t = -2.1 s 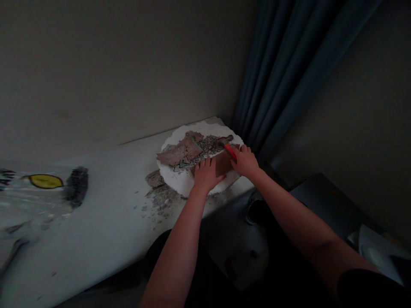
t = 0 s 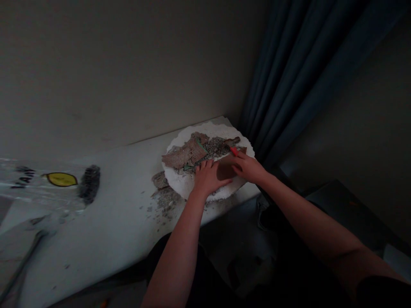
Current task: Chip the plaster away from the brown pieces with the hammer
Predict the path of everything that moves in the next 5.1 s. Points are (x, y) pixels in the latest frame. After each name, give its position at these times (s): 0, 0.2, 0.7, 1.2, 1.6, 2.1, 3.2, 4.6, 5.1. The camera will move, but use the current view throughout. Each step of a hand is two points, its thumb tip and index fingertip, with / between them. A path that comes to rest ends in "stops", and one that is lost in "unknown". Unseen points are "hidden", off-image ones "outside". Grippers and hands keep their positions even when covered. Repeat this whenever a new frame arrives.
left hand: (230, 180)/(221, 164) (244, 186)/(239, 175) (270, 229)/(269, 213) (257, 230)/(256, 219) (255, 233)/(255, 214) (254, 232)/(255, 214) (254, 232)/(253, 215) (253, 233)/(253, 215) (264, 214)/(261, 203)
right hand: (234, 165)/(230, 160) (237, 163)/(239, 154) (241, 159)/(240, 151) (224, 160)/(222, 161) (224, 159)/(223, 160) (224, 159)/(223, 160) (223, 159)/(222, 160) (222, 160)/(223, 162) (237, 155)/(245, 154)

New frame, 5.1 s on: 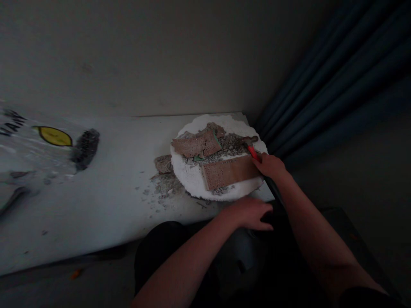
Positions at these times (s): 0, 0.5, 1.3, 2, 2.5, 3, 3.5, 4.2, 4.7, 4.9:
rectangular brown piece: (230, 171) (237, 169) (235, 171) (235, 169) stops
left hand: (271, 230)/(268, 217) (235, 172)/(228, 166) (234, 172)/(229, 164) (239, 178)/(231, 163) (238, 184)/(233, 158) stops
right hand: (252, 159)/(260, 159) (248, 156)/(248, 155) (236, 160)/(236, 161) (236, 160)/(236, 161) (241, 177)/(235, 160) (242, 179)/(234, 159) (242, 179)/(234, 158) (242, 183)/(234, 160) stops

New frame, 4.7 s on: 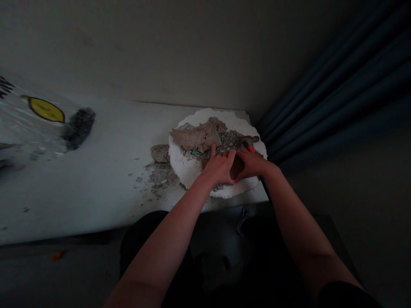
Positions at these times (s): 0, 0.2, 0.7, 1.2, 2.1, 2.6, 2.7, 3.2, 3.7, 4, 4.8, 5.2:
left hand: (236, 181)/(235, 155) (236, 181)/(235, 155) (236, 180)/(235, 155) (238, 175)/(230, 159) (238, 174)/(228, 157) (234, 165)/(229, 155) (232, 158)/(231, 156) (227, 157)/(225, 160) stops
right hand: (237, 181)/(231, 156) (236, 181)/(231, 156) (236, 181)/(231, 157) (237, 166)/(234, 158) (232, 157)/(230, 159) (237, 153)/(236, 154) (236, 153)/(235, 154) (235, 158)/(234, 158) stops

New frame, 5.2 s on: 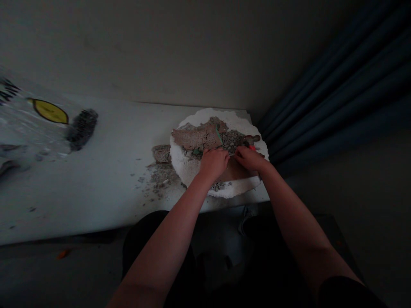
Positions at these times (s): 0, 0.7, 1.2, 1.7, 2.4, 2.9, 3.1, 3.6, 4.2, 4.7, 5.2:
left hand: (228, 157)/(226, 160) (231, 154)/(230, 157) (229, 151)/(229, 154) (229, 151)/(229, 155) (230, 152)/(230, 156) (230, 153)/(230, 156) (229, 153)/(229, 156) (228, 153)/(228, 156) (227, 152)/(227, 155) (232, 155)/(233, 159) (224, 144)/(224, 147)

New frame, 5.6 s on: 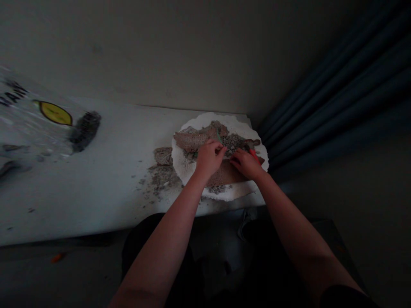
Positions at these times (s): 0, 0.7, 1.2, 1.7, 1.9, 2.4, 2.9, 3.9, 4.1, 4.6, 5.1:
left hand: (225, 148)/(225, 151) (226, 151)/(225, 154) (231, 155)/(231, 159) (223, 151)/(222, 156) (224, 151)/(222, 156) (224, 151)/(223, 156) (224, 152)/(223, 157) (225, 153)/(223, 158) (227, 156)/(226, 160) (229, 155)/(226, 161) (221, 150)/(218, 156)
right hand: (232, 160)/(231, 162) (233, 158)/(231, 158) (233, 151)/(235, 155) (232, 158)/(232, 159) (229, 162)/(230, 162) (229, 161)/(230, 162) (229, 161)/(230, 162) (235, 153)/(235, 154) (231, 153)/(232, 155) (229, 151)/(233, 154) (228, 161)/(227, 163)

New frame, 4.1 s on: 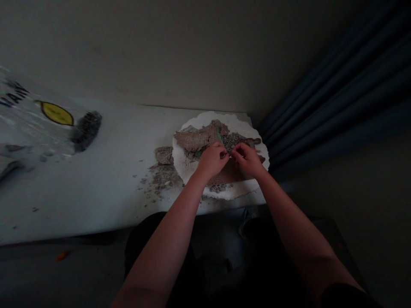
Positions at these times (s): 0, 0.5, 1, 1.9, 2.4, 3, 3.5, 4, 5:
left hand: (227, 155)/(227, 159) (230, 154)/(226, 160) (222, 149)/(219, 154) (225, 147)/(224, 152) (223, 148)/(224, 151) (225, 148)/(223, 151) (229, 149)/(227, 155) (232, 159)/(226, 165) (225, 174)/(223, 173)
right hand: (231, 152)/(233, 154) (230, 150)/(234, 153) (228, 160)/(228, 162) (229, 161)/(229, 160) (228, 157)/(228, 158) (231, 154)/(230, 155) (233, 148)/(235, 152) (238, 142)/(238, 148) (226, 161)/(226, 162)

